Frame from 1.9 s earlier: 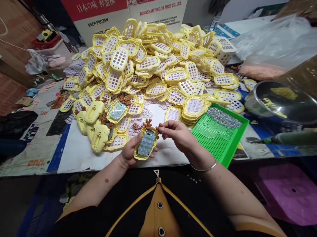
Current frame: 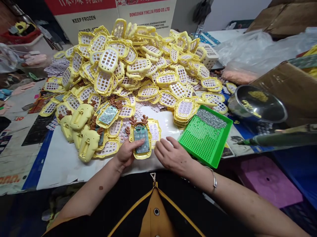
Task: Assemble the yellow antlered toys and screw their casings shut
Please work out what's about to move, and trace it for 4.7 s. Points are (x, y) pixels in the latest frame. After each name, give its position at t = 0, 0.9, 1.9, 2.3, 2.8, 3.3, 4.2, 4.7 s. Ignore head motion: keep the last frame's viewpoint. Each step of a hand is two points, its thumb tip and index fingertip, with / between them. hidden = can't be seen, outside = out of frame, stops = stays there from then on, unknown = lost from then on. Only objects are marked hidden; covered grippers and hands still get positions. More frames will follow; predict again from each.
yellow antlered toy shell with circuit board: (141, 140) (152, 145) (156, 145) (145, 140) (152, 134) (156, 141) (159, 147) (157, 143)
yellow toy front shell with keypad: (154, 132) (170, 137) (174, 142) (169, 141) (160, 137) (165, 143) (166, 149) (163, 145)
left hand: (145, 140)/(146, 129) (157, 147)/(155, 133) (163, 145)/(161, 135) (137, 129)/(148, 130) (159, 142)/(148, 122) (159, 137)/(154, 124) (162, 143)/(159, 135) (161, 144)/(156, 136)
right hand: (159, 151)/(155, 152) (173, 142)/(158, 135) (179, 151)/(159, 135) (170, 150)/(158, 140) (153, 151)/(149, 134) (158, 158)/(148, 145) (165, 146)/(159, 150) (164, 149)/(158, 145)

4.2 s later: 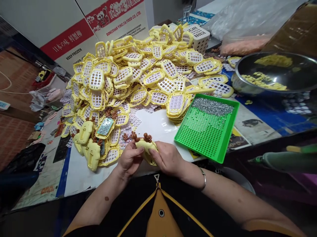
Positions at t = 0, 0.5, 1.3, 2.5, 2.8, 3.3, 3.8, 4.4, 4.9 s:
yellow antlered toy shell with circuit board: (146, 150) (144, 147) (156, 149) (151, 156) (151, 158) (141, 146) (143, 158) (151, 163) (153, 155)
yellow toy front shell with keypad: (148, 152) (145, 149) (156, 149) (151, 156) (151, 158) (140, 148) (142, 160) (151, 164) (153, 155)
left hand: (146, 146)/(146, 138) (146, 147)/(143, 140) (152, 154)/(159, 146) (149, 159)/(150, 152) (148, 162)/(151, 156) (140, 154)/(148, 148) (144, 160)/(146, 152) (155, 166)/(155, 156) (151, 159)/(151, 150)
right hand: (150, 149)/(151, 152) (150, 152)/(148, 148) (153, 149)/(160, 149) (154, 156)/(156, 151) (152, 160)/(153, 154) (142, 161)/(150, 161) (145, 166)/(154, 164) (150, 165)/(160, 162) (157, 158)/(157, 151)

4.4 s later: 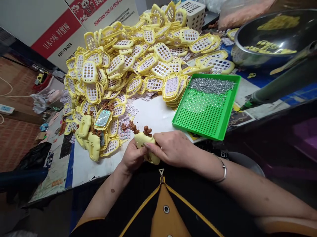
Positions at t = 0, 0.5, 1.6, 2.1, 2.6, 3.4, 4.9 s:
yellow antlered toy shell with circuit board: (147, 146) (150, 140) (158, 140) (180, 124) (182, 122) (183, 124) (191, 124)
yellow toy front shell with keypad: (147, 147) (150, 141) (158, 140) (180, 124) (182, 122) (183, 124) (191, 124)
grey electric screwdriver: (286, 84) (286, 84) (286, 84) outside outside (307, 43) outside
left hand: (150, 147)/(151, 140) (149, 145)/(149, 137) (158, 141)/(162, 132) (186, 119)/(186, 117) (189, 115)/(188, 113) (193, 117)/(191, 114) (198, 115)/(198, 112)
right hand: (144, 146)/(157, 145) (154, 142)/(153, 136) unknown

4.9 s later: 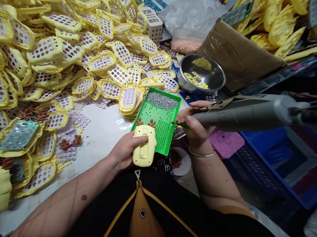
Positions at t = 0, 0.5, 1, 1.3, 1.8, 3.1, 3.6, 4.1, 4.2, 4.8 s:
yellow antlered toy shell with circuit board: (144, 145) (144, 144) (145, 144) (146, 144) (146, 145) (144, 147) (143, 148) (143, 150) (144, 150) (142, 137)
yellow toy front shell with keypad: (144, 145) (144, 144) (145, 144) (146, 144) (146, 145) (144, 147) (143, 148) (143, 150) (144, 150) (142, 137)
grey electric screwdriver: (240, 113) (232, 111) (259, 141) (256, 134) (248, 125) hidden hidden (246, 127) (248, 130) (244, 115)
left hand: (150, 138)/(151, 132) (149, 137)/(150, 131) (153, 138)/(152, 131) (154, 140)/(153, 132) (156, 140)/(153, 133) (154, 144)/(152, 134) (155, 145)/(151, 137) (152, 147)/(153, 141) (153, 146)/(153, 139) (145, 129)/(144, 122)
right hand: (185, 117)/(192, 105) (182, 116)/(189, 105) (205, 149)/(221, 127) (186, 140)/(196, 122) (177, 140)/(186, 133) (201, 162)/(214, 146) (170, 157)/(173, 140) (152, 146)/(157, 137) (153, 146)/(160, 138) (184, 119)/(188, 108)

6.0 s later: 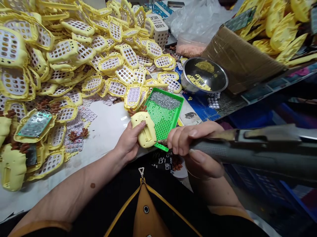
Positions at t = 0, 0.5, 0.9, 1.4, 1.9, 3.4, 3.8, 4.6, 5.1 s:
yellow antlered toy shell with circuit board: (144, 129) (145, 129) (144, 129) (143, 128) (139, 126) (121, 125) (108, 167) outside hidden
yellow toy front shell with keypad: (144, 129) (145, 129) (144, 129) (143, 128) (139, 126) (121, 125) (108, 167) outside hidden
grey electric screwdriver: (250, 150) (244, 157) (257, 138) (234, 109) (234, 108) (247, 173) (215, 147) stops
left hand: (148, 121)/(144, 116) (149, 121)/(145, 117) (147, 120)/(144, 115) (143, 117)/(143, 114) (142, 121)/(137, 114) (123, 120)/(117, 114) (100, 181)/(113, 153) outside outside
right hand: (191, 156)/(196, 139) (175, 156)/(184, 154) (205, 140)/(212, 125) (184, 111)/(190, 101) (186, 112)/(190, 103) (183, 182)/(188, 164) (133, 194)/(130, 171) (48, 181)/(47, 172) (51, 139)/(49, 140)

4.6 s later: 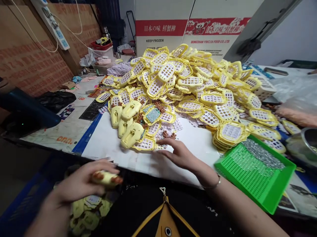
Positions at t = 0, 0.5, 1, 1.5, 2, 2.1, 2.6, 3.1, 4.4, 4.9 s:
yellow antlered toy shell with circuit board: (152, 115) (159, 112) (171, 144) (167, 141) (178, 151) (179, 156) (184, 159) (180, 148) (190, 151) (192, 153)
yellow toy front shell with keypad: (231, 130) (231, 130) (231, 130) (237, 125) (198, 151) (198, 159) (202, 165) (187, 152) (191, 154) (193, 156)
left hand: (106, 189)/(113, 170) (131, 144)/(139, 138) (165, 129)/(180, 136) (160, 126)/(177, 133) (165, 136)/(188, 139) (166, 140)/(191, 145) (174, 141)/(194, 154) (196, 153)/(184, 139) (200, 149)/(192, 144) (201, 153)/(191, 144)
right hand: (159, 151)/(156, 144) (164, 123)/(159, 123) (216, 142)/(211, 138) (245, 144)/(234, 141) (216, 168)/(213, 152) (226, 163)/(201, 146) (218, 173)/(191, 152) (191, 163)/(186, 136) (196, 161)/(188, 151) (204, 163)/(194, 156)

